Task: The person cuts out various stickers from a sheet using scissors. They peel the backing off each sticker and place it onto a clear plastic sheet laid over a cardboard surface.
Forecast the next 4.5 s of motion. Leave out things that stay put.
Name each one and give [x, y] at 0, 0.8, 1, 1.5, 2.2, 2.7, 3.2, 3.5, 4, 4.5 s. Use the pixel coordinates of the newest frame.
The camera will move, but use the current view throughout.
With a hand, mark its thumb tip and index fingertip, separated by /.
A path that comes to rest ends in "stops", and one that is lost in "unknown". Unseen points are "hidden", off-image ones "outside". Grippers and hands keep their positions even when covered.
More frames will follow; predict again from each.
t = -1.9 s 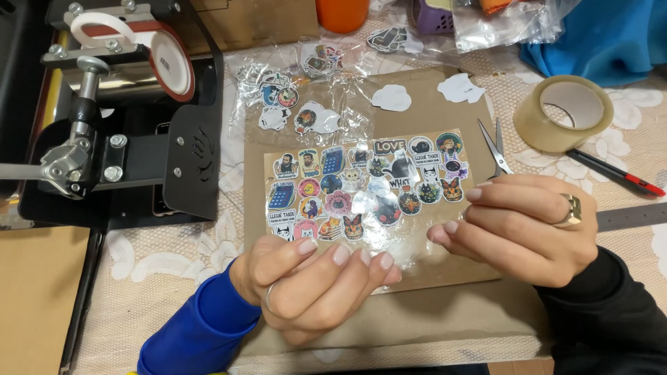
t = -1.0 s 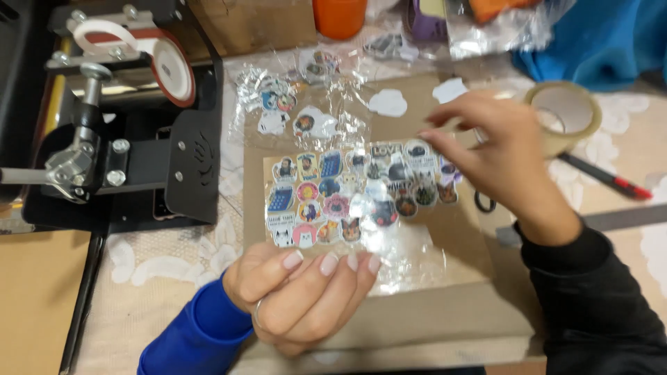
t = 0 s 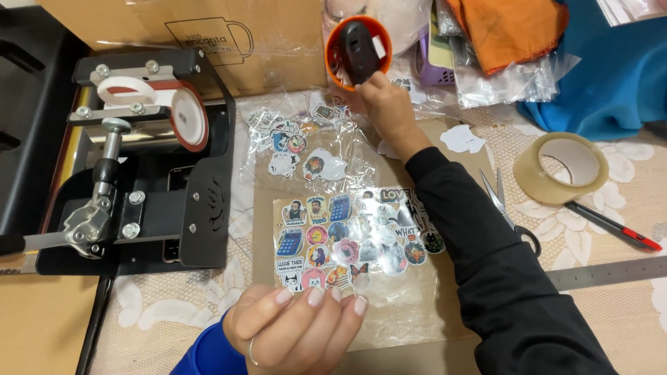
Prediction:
strip of clear tape: [365, 286] [363, 276] [360, 271] [386, 258] [404, 263] [407, 247] [404, 258] [406, 258] stops
orange plastic cup: [356, 54] [354, 54] [351, 54] [360, 106] stops
left hand: [351, 305]/[357, 300] [347, 288]/[355, 291] [349, 290]/[353, 286] [373, 305]/[379, 292] [397, 299]/[396, 282] [383, 253]/[387, 249] [382, 267]/[388, 228] [388, 264]/[397, 252] stops
right hand: [357, 89]/[367, 97] [365, 65]/[360, 63] [365, 64]/[352, 58] [421, 229]/[407, 239] [416, 251]/[412, 248] [428, 245]/[427, 238] [419, 267]/[423, 254] [421, 264]/[422, 257] [423, 272]/[432, 262] [432, 256]/[427, 255]

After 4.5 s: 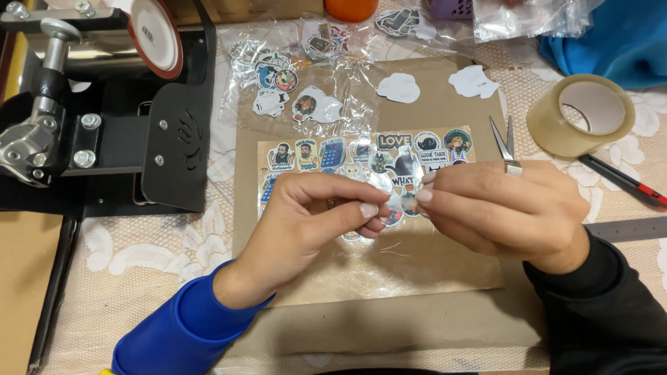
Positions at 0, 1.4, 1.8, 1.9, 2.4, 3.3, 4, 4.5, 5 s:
black-handled scissors: [508, 154] [508, 154] [508, 154] [508, 154] [508, 154] [508, 154] [508, 154] [518, 179] [524, 244]
strip of clear tape: [402, 202] [402, 199] [394, 196] [393, 196] [390, 200] [396, 191] [390, 185] [396, 195] [399, 218]
left hand: [373, 209]/[387, 199] [384, 210]/[386, 200] [382, 206]/[371, 179] [380, 201]/[367, 181] [382, 204]/[375, 198] [368, 181]/[390, 190] [380, 193]/[379, 162] [385, 203]/[380, 193] [390, 226]/[386, 216]
right hand: [428, 196]/[422, 195] [418, 204]/[422, 201] [415, 206]/[418, 196] [415, 206]/[417, 194] [406, 206]/[405, 194] [409, 193]/[409, 189] [511, 178]/[516, 151] [509, 201]/[524, 190] [492, 254]/[513, 217]

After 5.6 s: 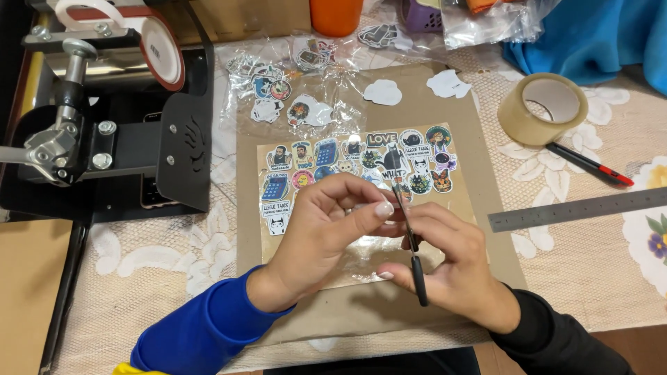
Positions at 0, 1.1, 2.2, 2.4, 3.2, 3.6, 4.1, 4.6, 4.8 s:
black-handled scissors: [410, 229] [420, 222] [478, 184] [505, 159] hidden hidden hidden hidden hidden
strip of clear tape: [398, 205] [401, 204] [379, 169] [353, 178] hidden hidden hidden hidden hidden
left hand: [386, 209]/[384, 205] [389, 207]/[390, 201] [374, 183]/[368, 142] [343, 194]/[318, 139] [304, 219]/[277, 177] stops
right hand: [381, 272]/[386, 231] [384, 262]/[389, 229] [450, 213]/[457, 185] [501, 185]/[505, 158] [382, 100]/[390, 55] [384, 111]/[391, 82] [388, 112]/[390, 84] [396, 89]/[399, 87] [393, 83]/[390, 81]

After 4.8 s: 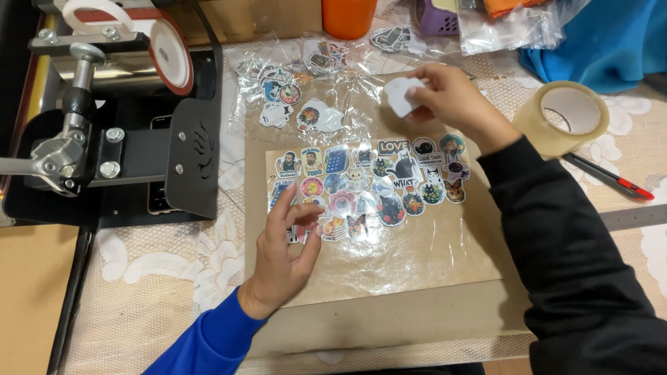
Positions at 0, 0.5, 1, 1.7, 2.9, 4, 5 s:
black cat sticker with white back: [402, 97] [429, 199] [445, 193] [453, 198] [484, 233] [451, 210] [485, 242]
strip of clear tape: hidden [341, 95] [350, 89] hidden [423, 297] [351, 107] [332, 104]
small teardrop white-backed sticker: hidden hidden [385, 192] hidden [342, 148] stops
left hand: [317, 229]/[291, 188] [387, 179]/[334, 94] [375, 181]/[341, 89] [366, 183]/[325, 117] [423, 337]/[425, 289] [393, 209]/[341, 109] [393, 233]/[319, 201]
right hand: [408, 91]/[404, 89] [426, 192]/[418, 177] [436, 199]/[439, 192] [445, 181]/[447, 194] [441, 219]/[433, 231] [434, 226]/[429, 211] [433, 219]/[427, 214]

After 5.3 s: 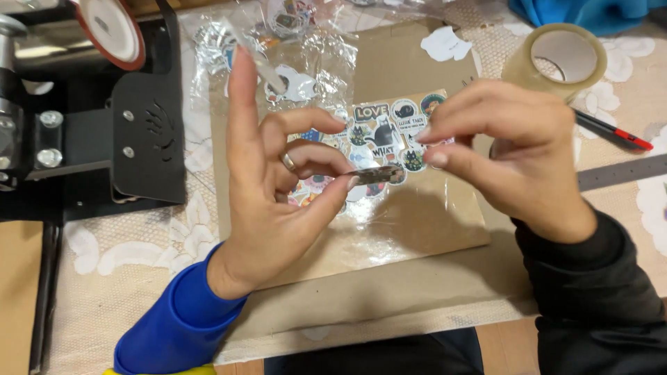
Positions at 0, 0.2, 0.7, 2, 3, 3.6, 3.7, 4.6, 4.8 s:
black cat sticker with white back: [375, 175] [382, 187] [413, 122] [281, 242] [475, 165] [458, 185] stops
strip of clear tape: [258, 60] [285, 79] [139, 108] hidden hidden hidden hidden hidden hidden
left hand: [352, 174]/[238, 64] [362, 188]/[277, 89] [290, 191]/[142, 103] [266, 281]/[208, 246] [350, 203]/[372, 180] [347, 198]/[359, 169] stops
right hand: [420, 150]/[424, 137] [403, 193]/[407, 185] [440, 112]/[453, 107] [287, 223]/[291, 232] [488, 149]/[483, 148] [466, 168]/[463, 169] [466, 166]/[461, 168] [464, 169]/[461, 167] [463, 173]/[464, 167]

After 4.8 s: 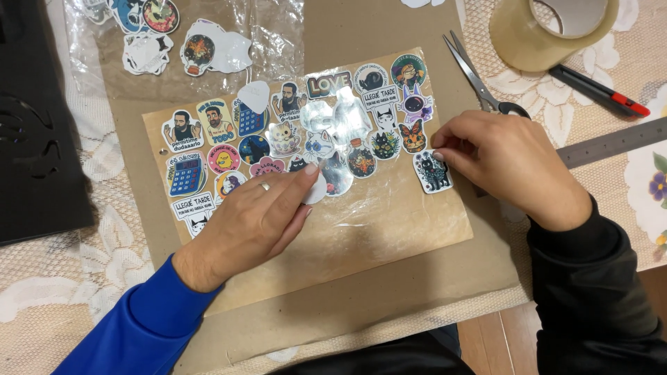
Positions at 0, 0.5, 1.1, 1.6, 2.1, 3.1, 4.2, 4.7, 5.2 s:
black-handled scissors: [483, 93] [483, 93] [483, 93] [479, 75] [502, 111] [347, 261] [360, 325] [391, 317] [469, 67]
strip of clear tape: hidden hidden [300, 237] [272, 217] [269, 222] [329, 264] [310, 281] hidden hidden
left hand: [304, 202]/[312, 171] [305, 201]/[313, 168] [272, 286]/[295, 212] [257, 233]/[262, 213] [262, 237]/[258, 216] [316, 277]/[319, 255] [308, 298]/[303, 204] [307, 265]/[287, 197] [268, 237]/[242, 185]
right hand: [441, 155]/[442, 147] [437, 173]/[441, 178] [368, 205]/[370, 190] [485, 128]/[482, 84] [505, 139]/[515, 136] [345, 329]/[337, 270] outside/[360, 357] outside/[361, 338] [481, 108]/[479, 72]

